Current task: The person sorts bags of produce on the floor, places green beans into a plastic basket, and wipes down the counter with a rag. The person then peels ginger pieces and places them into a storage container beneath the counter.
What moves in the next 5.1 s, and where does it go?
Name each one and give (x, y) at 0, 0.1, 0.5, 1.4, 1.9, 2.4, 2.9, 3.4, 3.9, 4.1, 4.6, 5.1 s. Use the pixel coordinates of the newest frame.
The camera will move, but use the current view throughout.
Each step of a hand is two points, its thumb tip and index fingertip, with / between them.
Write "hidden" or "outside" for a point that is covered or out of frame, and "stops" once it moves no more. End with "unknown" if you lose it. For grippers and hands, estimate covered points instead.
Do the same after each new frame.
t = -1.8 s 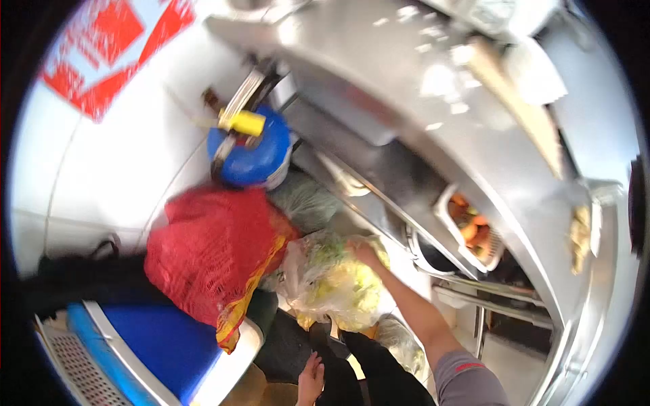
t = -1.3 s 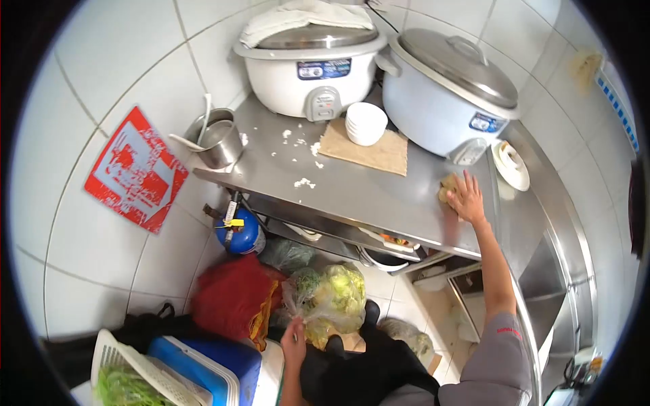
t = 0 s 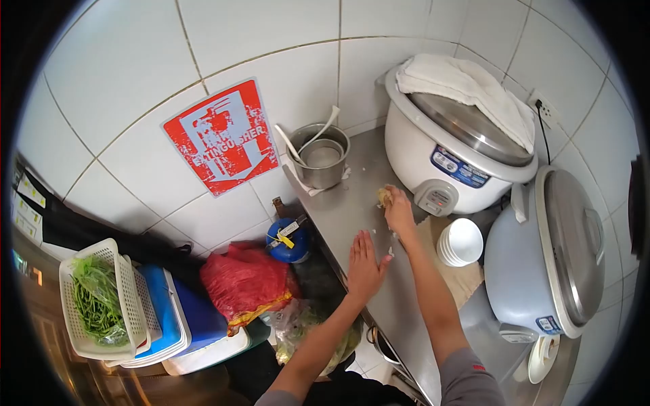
yellow cleaning rag: (386, 196) (378, 180) (362, 196) (377, 207) (394, 211) (386, 203) (397, 246) (363, 216) (366, 231) (347, 252) (337, 250) (332, 229)
clump of white rice scraps: (384, 242) (384, 242) (384, 242) (384, 242) (384, 242) (384, 242) (380, 242) (375, 243) (372, 250) (351, 269) (350, 278) (351, 279)
left hand: (389, 256)/(362, 233) (386, 253)/(358, 232) (372, 248)/(347, 232) (354, 248)/(335, 235) (354, 251)/(337, 237) (351, 250)/(336, 236) (348, 250)/(334, 236) (336, 255)/(327, 239) (327, 271)/(328, 254) (325, 272)/(328, 254) (320, 279)/(326, 261) (321, 284)/(327, 268)
right hand: (388, 202)/(389, 187) (380, 185)/(378, 170) (370, 199)/(359, 196) (380, 204)/(371, 203) (400, 213)/(393, 205) (390, 201)/(384, 195) (400, 247)/(397, 236) (372, 220)/(363, 220) (378, 235)/(367, 228) (357, 262)/(347, 254) (340, 247)/(336, 245) (325, 216)/(324, 212)

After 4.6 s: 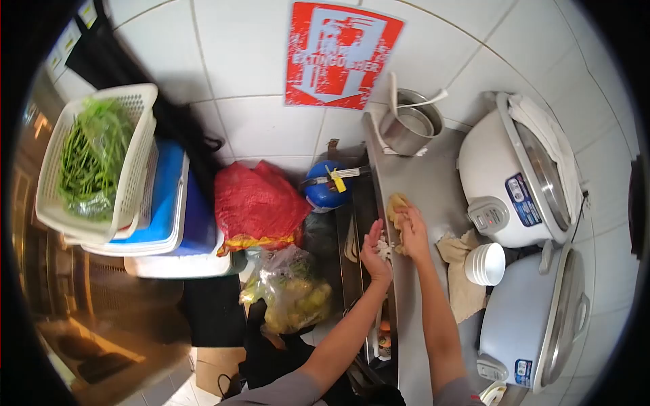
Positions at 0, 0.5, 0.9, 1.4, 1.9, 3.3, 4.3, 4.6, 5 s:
yellow cleaning rag: (397, 215) (398, 193) (384, 204) (391, 249) (390, 240) outside outside outside outside
clump of white rice scraps: (383, 249) (362, 255) (348, 268) (366, 265) (382, 265) outside outside outside hidden
left hand: (365, 235)/(377, 221) (358, 242)/(371, 228) (354, 240)/(366, 230) (361, 249)/(374, 238) (359, 252)/(370, 240) outside outside outside unknown
right hand: (404, 214)/(398, 210) (400, 178)/(397, 174) (383, 216)/(384, 202) (406, 238)/(404, 233) (389, 255)/(389, 245) outside outside outside unknown

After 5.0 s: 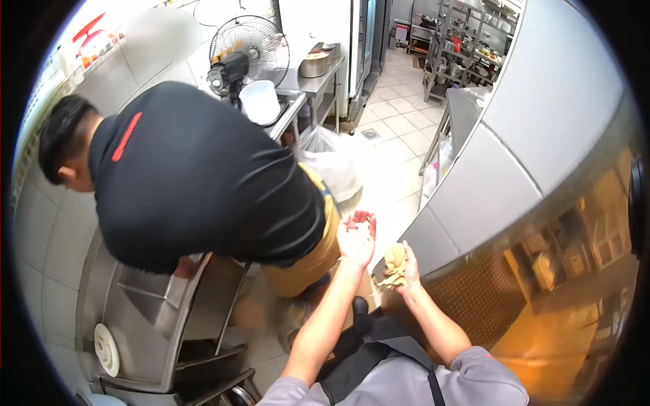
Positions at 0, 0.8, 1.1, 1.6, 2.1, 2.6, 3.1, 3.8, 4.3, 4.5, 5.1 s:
yellow cleaning rag: (394, 265) (369, 169) (365, 157) (323, 121) (325, 125) (337, 121) (343, 166) (291, 350) (266, 385) (278, 388) outside
clump of white rice scraps: (362, 232) (332, 146) hidden hidden hidden hidden hidden hidden hidden hidden hidden
left hand: (347, 216)/(353, 213) (315, 145)/(325, 141) (308, 124)/(318, 132) (302, 123)/(311, 130) (310, 115)/(313, 121) (309, 107)/(316, 106) (366, 216)/(369, 219) (295, 350)/(278, 346) (275, 379)/(260, 381) (284, 383)/(269, 386) outside
right hand: (405, 243)/(392, 247) (378, 156)/(372, 161) (368, 146)/(366, 151) (323, 121)/(322, 118) (327, 125)/(325, 124) (335, 115)/(337, 115) (353, 145)/(348, 150) (280, 336)/(280, 347) (263, 384)/(257, 381) (273, 379)/(270, 377) (177, 401)/(179, 402)

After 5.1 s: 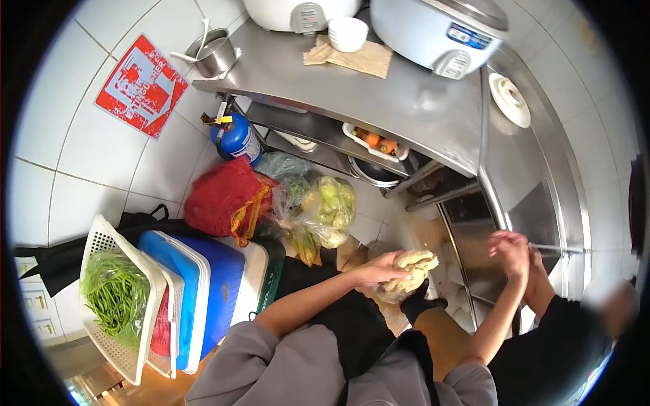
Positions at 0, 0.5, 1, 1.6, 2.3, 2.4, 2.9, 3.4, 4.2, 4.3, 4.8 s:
yellow cleaning rag: (412, 270) (376, 234) (388, 221) (377, 247) (367, 314) (362, 312) (343, 304) (329, 298) (375, 275) (379, 267) (342, 249)
translucent plastic bag of produce: (388, 282) (388, 282) (388, 282) (388, 282) (388, 282) (388, 282) (388, 282) (388, 282) (392, 265) (391, 259) (364, 239)
left hand: (409, 279)/(417, 261) (375, 243)/(380, 227) (387, 228)/(387, 217) (330, 226)/(332, 218) (387, 341)/(384, 313) (376, 339)/(376, 314) (353, 319)/(354, 317) (336, 288)/(336, 290) (381, 262)/(382, 267) (381, 252)/(383, 257) (346, 237)/(348, 239)
right hand: (501, 240)/(498, 236) (541, 195)/(542, 188) (412, 209)/(401, 210) (422, 259)/(418, 254) (386, 330)/(384, 310) (370, 332)/(364, 316) (344, 325)/(347, 321) (372, 295)/(384, 287) (395, 274)/(394, 277) (395, 265)/(392, 268) (363, 235)/(358, 241)

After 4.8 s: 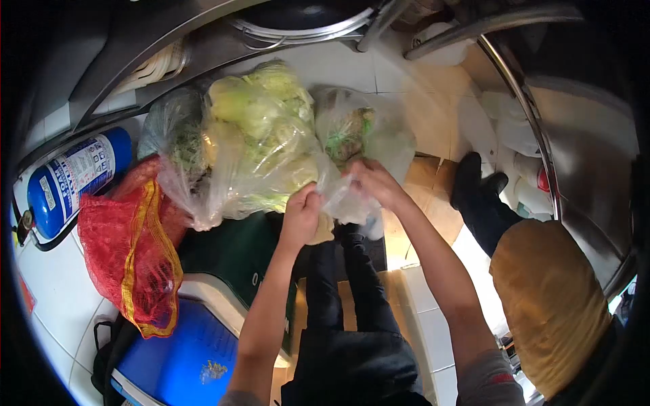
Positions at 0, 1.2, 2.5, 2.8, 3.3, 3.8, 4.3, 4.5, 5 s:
yellow cleaning rag: (321, 228) (323, 252) (288, 301) (370, 338) outside outside outside (513, 399) (522, 374)
translucent plastic bag of produce: (359, 150) (367, 166) stops
small green bag of ginger: (357, 127) (384, 144) (452, 368) (447, 374) (451, 360) (475, 360) (486, 354) (487, 348) (494, 349)
left hand: (316, 194)/(324, 193) (324, 224)/(321, 216) (326, 288)/(316, 271) (421, 337)/(404, 307) outside/(485, 395) outside (527, 405)/(525, 402) (522, 395)/(520, 392) (531, 370)/(530, 369)
right hand: (352, 167)/(347, 180) (398, 168)/(409, 143) (447, 374)/(457, 363) (450, 380)/(453, 373) (461, 365)/(462, 357) (485, 366)/(483, 358) (492, 358)/(493, 350) (495, 349)/(495, 342) (495, 356)/(495, 350)

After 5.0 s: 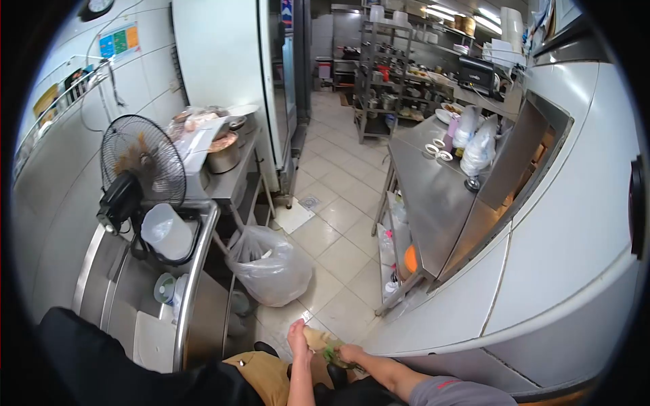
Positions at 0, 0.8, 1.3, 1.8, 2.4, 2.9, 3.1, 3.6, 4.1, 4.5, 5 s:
yellow cleaning rag: (316, 338) (266, 313) (258, 286) (309, 127) (288, 192) (282, 184) hidden hidden hidden hidden (353, 191)
small green bag of ginger: (335, 355) (332, 294) (337, 279) (341, 231) (343, 188) (306, 161) (288, 160) (294, 163) (316, 173) (341, 195) (344, 206)
left hand: (302, 321)/(303, 323) (256, 299)/(261, 302) (251, 273)/(253, 275) (315, 127)/(319, 114) (288, 180)/(284, 184) (274, 179)/(270, 181) (295, 163)/(284, 165) (305, 157)/(296, 163) (323, 170)/(322, 176) (344, 192)/(346, 195) (351, 200)/(353, 202)
right hand: (338, 356)/(335, 350) (339, 303)/(337, 301) (344, 283)/(344, 280) (337, 224)/(335, 221) (349, 184)/(346, 183) (310, 159)/(307, 158) (292, 157)/(289, 158) (297, 158)/(292, 163) (318, 166)/(311, 174) (246, 176)/(238, 172) (248, 179)/(244, 176)

